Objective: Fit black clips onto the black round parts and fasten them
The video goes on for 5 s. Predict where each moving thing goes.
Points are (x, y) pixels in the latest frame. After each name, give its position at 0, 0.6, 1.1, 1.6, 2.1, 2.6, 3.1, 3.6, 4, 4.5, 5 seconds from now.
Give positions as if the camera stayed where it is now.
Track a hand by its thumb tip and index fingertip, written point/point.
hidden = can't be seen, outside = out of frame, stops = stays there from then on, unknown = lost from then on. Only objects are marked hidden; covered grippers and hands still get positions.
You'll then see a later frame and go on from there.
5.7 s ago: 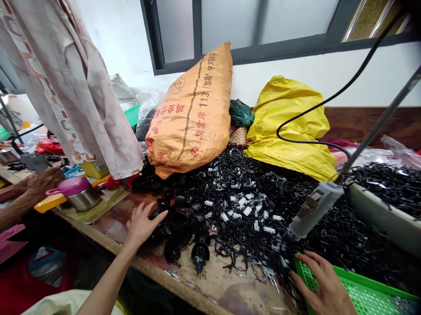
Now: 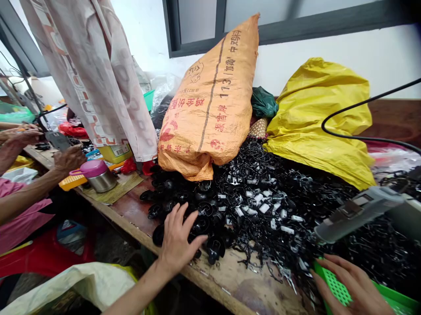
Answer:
black round plastic part: (215, 248) (227, 251) (248, 269) (228, 269) (249, 274) (215, 259) stops
small white plastic piece: hidden hidden hidden hidden (276, 224) (282, 227) (274, 226) (278, 251) (270, 261) (277, 269) (272, 300)
small black plastic clip: hidden hidden hidden hidden hidden hidden hidden (273, 254) (275, 267) (278, 272) (276, 307)
left hand: (201, 232)/(197, 211) (216, 242)/(214, 222) (234, 295)/(241, 258) (226, 268)/(226, 245) (240, 275)/(250, 264) (250, 219)/(251, 207) (267, 222)/(265, 214) (280, 258)/(293, 252) (272, 273)/(277, 268) (280, 275)/(284, 263) (278, 313)/(279, 297)
right hand: (315, 278)/(314, 264) (236, 262)/(227, 259) (251, 284)/(254, 291) (283, 279)/(283, 284) (275, 227)/(274, 224) (285, 228)/(282, 223) (278, 228)/(273, 224) (284, 245)/(287, 257) (281, 277)/(275, 256) (287, 288)/(279, 264) outside/(273, 294)

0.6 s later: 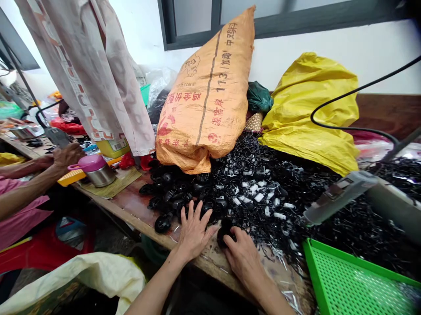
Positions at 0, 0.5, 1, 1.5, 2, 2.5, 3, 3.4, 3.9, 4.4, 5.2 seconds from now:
black round plastic part: (225, 236) (244, 250) (226, 251) (245, 254) (215, 242) stops
small white plastic piece: hidden hidden hidden (270, 211) (275, 213) (268, 212) (271, 233) (264, 242) (270, 247) (265, 273) (260, 280)
small black plastic clip: hidden hidden hidden hidden hidden hidden (267, 235) (268, 247) (271, 250) (269, 279) (261, 283)
left hand: (214, 228)/(212, 211) (231, 272)/(238, 240) (224, 250)/(224, 230) (237, 255)/(246, 247) (246, 207)/(247, 196) (261, 209)/(260, 202) (273, 238)/(285, 233) (266, 252)/(270, 248) (272, 252)/(276, 243) (270, 282)/(271, 270) (269, 291)/(263, 281)
right hand: (233, 246)/(225, 243) (246, 262)/(249, 268) (275, 256)/(275, 261) (269, 214)/(268, 211) (278, 214)/(275, 209) (271, 213)/(267, 210) (277, 227)/(279, 238) (273, 253)/(268, 237) (279, 262)/(272, 243) (271, 290)/(266, 268) (270, 292)/(260, 274)

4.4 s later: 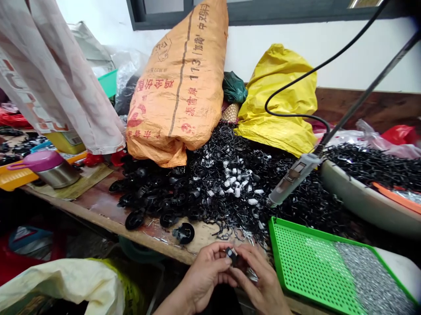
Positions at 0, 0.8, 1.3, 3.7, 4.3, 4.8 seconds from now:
small white plastic piece: (231, 254) (226, 260) (232, 262) (229, 235) (225, 226) (229, 229)
small black plastic clip: (234, 258) (227, 263) (233, 258) (232, 236) (227, 226) (232, 230)
left hand: (234, 261)/(236, 250) (233, 269)/(229, 261) (236, 267)/(233, 259) (236, 241)/(230, 232) (231, 230)/(227, 222) (237, 232)/(231, 226)
right hand: (236, 268)/(232, 249) (235, 270)/(228, 255) (239, 262)/(230, 250) (251, 246)/(246, 250) (253, 232)/(250, 238) (248, 231)/(248, 240)

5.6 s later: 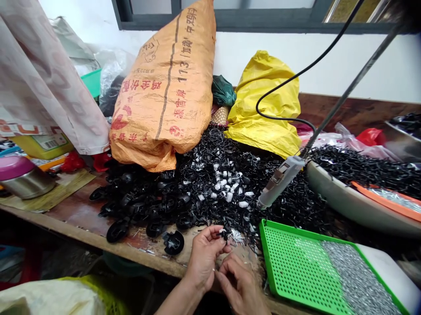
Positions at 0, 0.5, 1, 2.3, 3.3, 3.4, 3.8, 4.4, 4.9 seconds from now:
small white plastic piece: (222, 233) (226, 246) (228, 254) (232, 259) (233, 264) (232, 265) (231, 265) (232, 267) (232, 268)
small black plastic clip: (224, 235) (229, 252) (233, 257) (237, 260) (237, 268) (236, 269) hidden hidden hidden
left hand: (227, 239)/(222, 229) (230, 254)/(232, 243) (233, 261)/(237, 254) (242, 271)/(235, 258) (239, 275)/(242, 265) (236, 275)/(244, 267) (237, 274)/(242, 266) (241, 276)/(237, 271) (237, 276)/(243, 273)
right hand: (222, 271)/(225, 285) (238, 253)/(236, 265) (244, 261)/(238, 268) (245, 262)/(243, 274) (242, 265)/(243, 277) (241, 267)/(242, 274) (238, 270)/(234, 266) (242, 275)/(236, 275) (241, 273)/(236, 276)

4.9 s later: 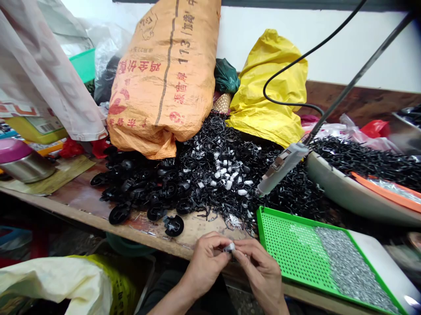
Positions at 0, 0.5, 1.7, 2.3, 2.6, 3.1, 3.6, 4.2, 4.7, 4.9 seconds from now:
black round plastic part: (174, 226) (174, 226) (176, 228) (210, 254) (226, 266) (217, 255) (201, 238) (201, 240) (208, 239) (221, 244)
small white plastic piece: (230, 248) (224, 240) (216, 231) (213, 247) (228, 260) (215, 243) (196, 226) (196, 228) (204, 228) (216, 232)
small black plastic clip: hidden (227, 245) (220, 232) (218, 245) (230, 258) (216, 240) (199, 227) (198, 228) (206, 228) (217, 231)
left hand: (233, 255)/(239, 252) (230, 249)/(226, 240) (182, 227)/(173, 216) (215, 265)/(219, 238) (229, 272)/(231, 250) (219, 253)/(219, 239) (202, 233)/(200, 222) (202, 234)/(203, 224) (210, 233)/(209, 222) (223, 240)/(223, 227)
right hand: (237, 252)/(233, 255) (233, 257)/(226, 241) (218, 238)/(218, 232) (217, 253)/(216, 244) (229, 268)/(227, 261) (243, 253)/(236, 241) (233, 230)/(230, 233) (232, 236)/(229, 244) (232, 234)/(231, 242) (233, 233)/(233, 228)

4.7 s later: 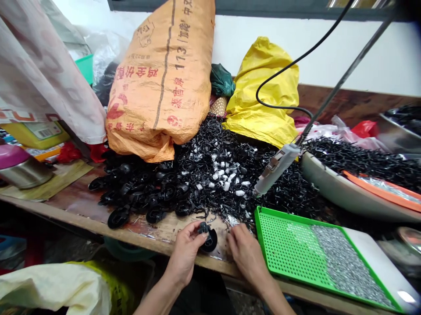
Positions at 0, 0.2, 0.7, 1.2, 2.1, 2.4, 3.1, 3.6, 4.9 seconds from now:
black round plastic part: (208, 239) (221, 244) (225, 249) (213, 247) (209, 249) (221, 248) (224, 260) (221, 264) (220, 246)
small white plastic piece: (203, 228) (215, 232) (222, 238) hidden hidden (215, 235) (220, 245) hidden (215, 234)
small black plastic clip: (205, 228) (217, 231) (224, 237) (211, 236) (209, 240) (217, 235) (221, 243) (219, 250) (218, 234)
thin black plastic lever: hidden hidden hidden hidden (224, 196) (232, 217) (224, 241) (215, 245) (209, 233)
left hand: (210, 233)/(209, 223) (223, 239)/(222, 227) (226, 248)/(227, 235) (219, 244)/(219, 234) (211, 247)/(212, 236) (220, 243)/(219, 231) (226, 256)/(228, 244) (224, 265)/(227, 249) (223, 240)/(220, 231)
right hand: (231, 234)/(231, 242) (232, 233)/(232, 228) (226, 254)/(223, 241) (222, 252)/(214, 240) (225, 196)/(223, 200) (230, 217)/(228, 209) (229, 245)/(231, 250) (230, 252)/(231, 256) (237, 202)/(235, 197)

